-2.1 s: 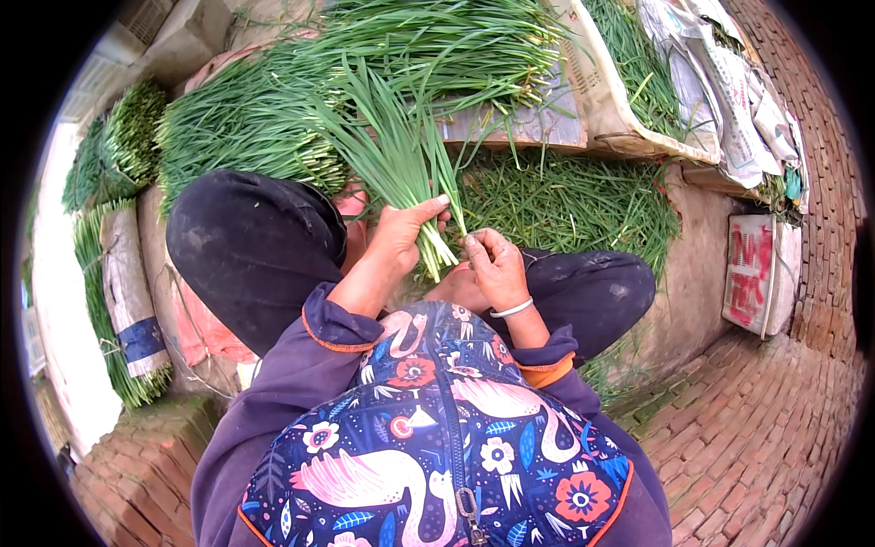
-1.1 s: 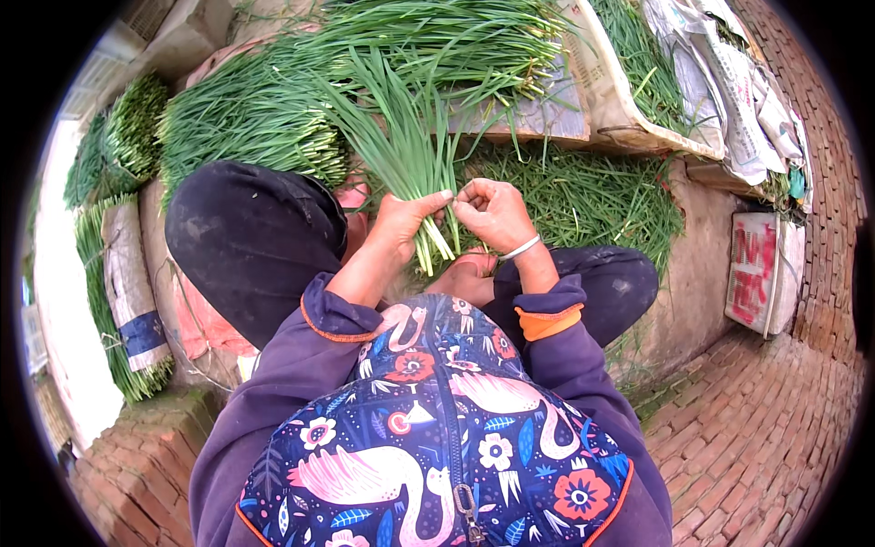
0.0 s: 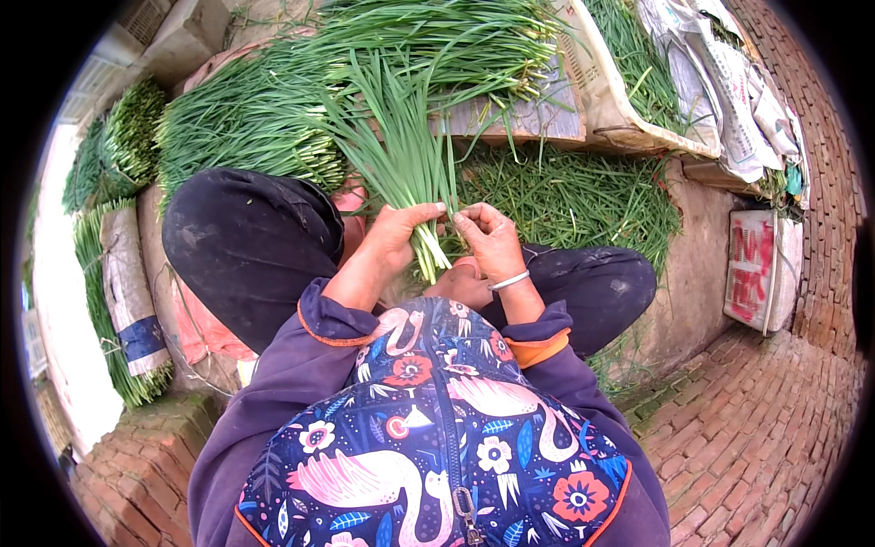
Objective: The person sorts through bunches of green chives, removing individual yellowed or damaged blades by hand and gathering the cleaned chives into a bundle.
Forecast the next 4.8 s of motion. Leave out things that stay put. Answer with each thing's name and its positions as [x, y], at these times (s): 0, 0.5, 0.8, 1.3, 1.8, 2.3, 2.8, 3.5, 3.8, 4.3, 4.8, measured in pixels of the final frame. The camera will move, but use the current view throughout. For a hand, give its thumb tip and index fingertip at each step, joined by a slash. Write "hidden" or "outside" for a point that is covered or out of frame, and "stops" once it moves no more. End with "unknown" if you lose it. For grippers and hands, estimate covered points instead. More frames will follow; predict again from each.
bunch of green chives: [402, 159] [387, 155] [388, 156] [373, 153] [369, 150] [352, 145] [384, 152] [314, 106] [346, 131] [383, 142] [381, 139]
loose chive blades: hidden [529, 175] [471, 163] [504, 174] hidden hidden hidden hidden hidden hidden hidden
single chive stalk: hidden hidden hidden hidden [463, 83] [454, 101] [428, 154] hidden hidden hidden hidden
single chive stalk: hidden hidden hidden hidden hidden hidden hidden hidden [497, 50] [435, 137] [426, 158]
left hand: [437, 206]/[437, 198] [438, 197]/[432, 192] [440, 199]/[431, 194] [419, 195]/[418, 188] [408, 185]/[413, 181] [404, 182]/[406, 180] [432, 193]/[431, 186] [354, 144]/[369, 113] [398, 166]/[402, 152] [434, 185]/[431, 175] [436, 186]/[432, 170]
right hand: [457, 216]/[457, 219] [505, 216]/[507, 215] [456, 231]/[459, 222] [559, 222]/[566, 221] [515, 109]/[526, 104] [517, 144]/[527, 144] [450, 227]/[454, 222] [564, 66]/[567, 58] [543, 76]/[550, 67] [466, 209]/[472, 209] [480, 217]/[480, 229]

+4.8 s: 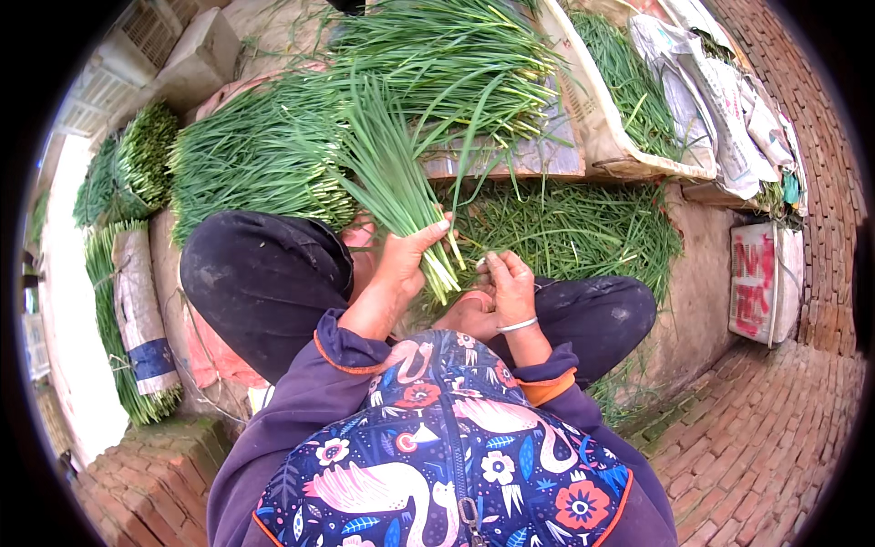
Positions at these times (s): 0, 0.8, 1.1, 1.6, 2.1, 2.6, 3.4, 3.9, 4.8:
left hand: [445, 225]/[440, 210] [428, 229]/[425, 215] [431, 232]/[428, 218] [426, 228]/[427, 220] [408, 222]/[423, 210] [418, 223]/[423, 213] [439, 227]/[442, 224] [436, 225]/[435, 224] [427, 226]/[425, 222]
right hand: [486, 254]/[486, 265] [443, 208]/[438, 196] [443, 203]/[445, 196] [471, 249]/[459, 240] [546, 128]/[549, 122] [548, 145]/[553, 141] [464, 276]/[471, 268] [447, 258]/[457, 258] [538, 158]/[544, 162]

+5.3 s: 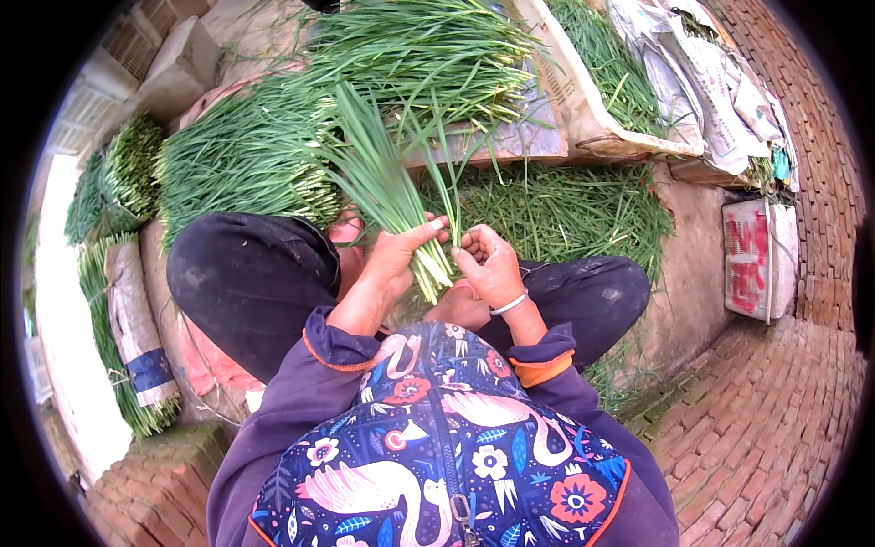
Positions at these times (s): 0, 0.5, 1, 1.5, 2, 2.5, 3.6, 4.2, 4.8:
bunch of green chives: [383, 185] [381, 185] [383, 185] [375, 189] [366, 193] [368, 193] [331, 179] [310, 155] [344, 147]
single chive stalk: [440, 185] [432, 195] [432, 190] [423, 192] [415, 190] [419, 196] hidden hidden hidden
single chive stalk: hidden hidden hidden hidden hidden hidden hidden [491, 48] [462, 100]
left hand: [436, 227]/[431, 217] [435, 225]/[432, 213] [432, 228]/[430, 217] [429, 237]/[423, 224] [418, 234]/[410, 220] [422, 240]/[414, 223] [385, 253]/[386, 203] [376, 180]/[364, 169] [403, 176]/[393, 168]
right hand: [457, 251]/[465, 247] [481, 262]/[490, 258] [443, 258]/[443, 252] [435, 267]/[445, 262] [458, 270]/[466, 264] [414, 173]/[427, 174] [643, 333]/[652, 334] [534, 66]/[543, 60] [499, 169]/[508, 176]

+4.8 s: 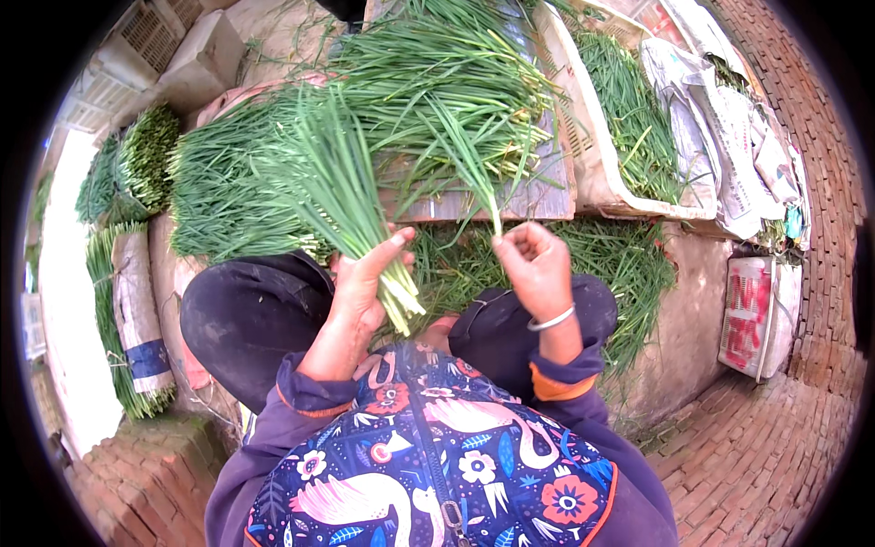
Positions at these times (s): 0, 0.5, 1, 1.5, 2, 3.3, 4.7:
bunch of green chives: [344, 202] [384, 203] [399, 200] [384, 203] [368, 203] [339, 202] [348, 212]
single chive stalk: [468, 161] [442, 198] hidden hidden hidden hidden hidden
left hand: [400, 240]/[392, 227] [436, 251]/[428, 236] [443, 249]/[434, 237] [428, 247]/[426, 231] [411, 251]/[407, 229] [387, 235]/[384, 220] [394, 243]/[393, 239]
right hand: [496, 240]/[504, 246] [458, 287]/[470, 287] [451, 281]/[460, 272] [520, 287]/[509, 286] [456, 287]/[456, 290] [518, 142]/[529, 150] [508, 194]/[513, 199]

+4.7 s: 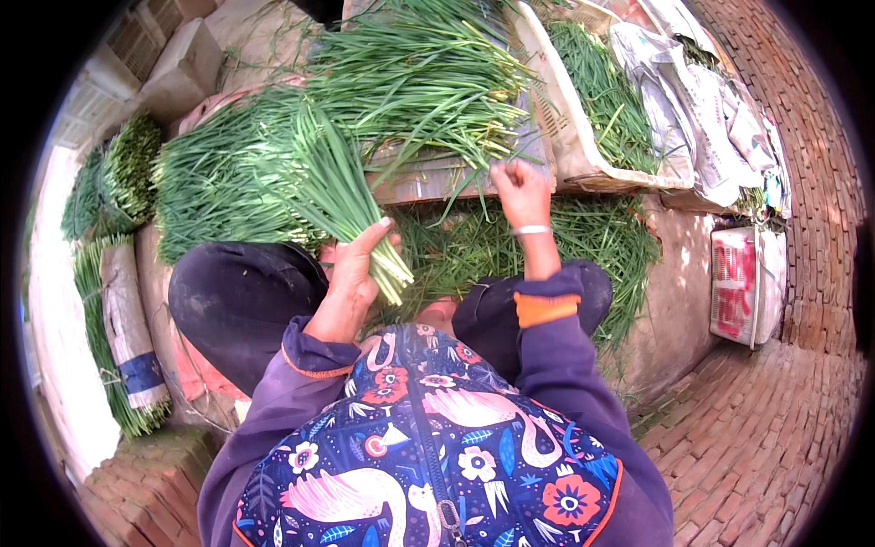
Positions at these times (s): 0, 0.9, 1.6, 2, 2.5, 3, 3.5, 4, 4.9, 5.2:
bunch of green chives: [342, 194] [364, 203] [349, 199] [359, 203] [364, 206] [368, 203] [352, 201] [356, 205] [378, 212] [378, 211]
single chive stalk: hidden hidden [436, 149] [446, 183] [438, 180] hidden hidden hidden hidden hidden
left hand: [388, 222]/[387, 219] [408, 234]/[404, 228] [393, 232]/[388, 215] [402, 233]/[398, 223] [406, 233]/[407, 226] [410, 236]/[412, 228] [361, 214]/[390, 217] [393, 239]/[393, 220] [411, 251]/[421, 241] [405, 257]/[418, 240]
right hand: [495, 171]/[500, 177] [429, 270]/[434, 271] [473, 172]/[480, 178] [482, 216]/[477, 215] [463, 214]/[472, 215] [430, 283]/[442, 279] [477, 175]/[487, 175] [468, 163]/[484, 148] [436, 295]/[442, 285] [430, 306]/[440, 299]

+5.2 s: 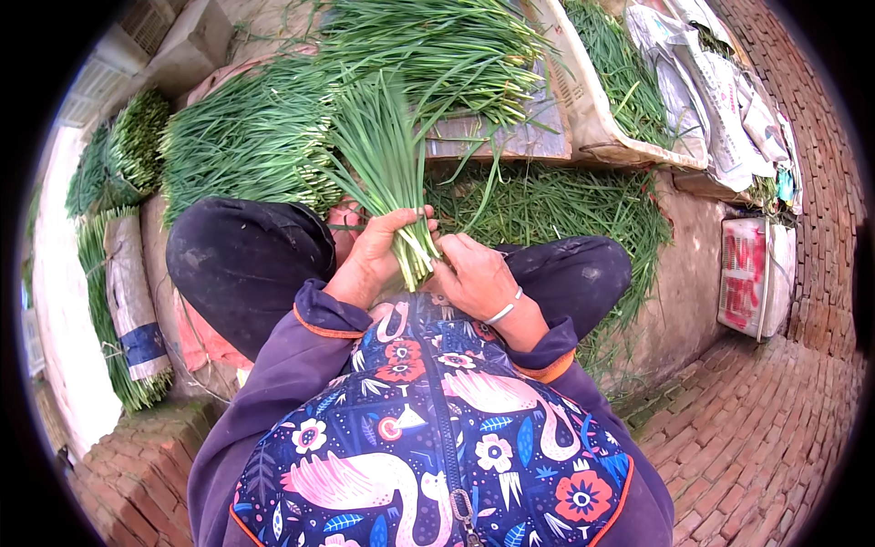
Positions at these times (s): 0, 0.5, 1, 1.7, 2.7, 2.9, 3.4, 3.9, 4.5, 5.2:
bunch of green chives: [388, 167] [378, 180] [419, 120] [462, 163] [465, 100] [491, 39] [504, 42] [504, 149] [387, 152] [389, 154]
left hand: [416, 213]/[429, 198] [372, 239]/[416, 206] [428, 195]/[422, 178] [433, 252]/[413, 173] [469, 66]/[487, 84] outside/[520, 21] [475, 54]/[466, 29] [419, 147]/[449, 172] [377, 257]/[405, 227] [354, 274]/[399, 248]
right hand: [440, 262]/[450, 255] [547, 229]/[561, 207] [423, 229]/[439, 176] [447, 176]/[434, 173] [427, 123]/[433, 96] [437, 63]/[454, 33] [444, 79]/[459, 58] [528, 129]/[513, 97] [435, 187]/[424, 163] [500, 103]/[500, 79]

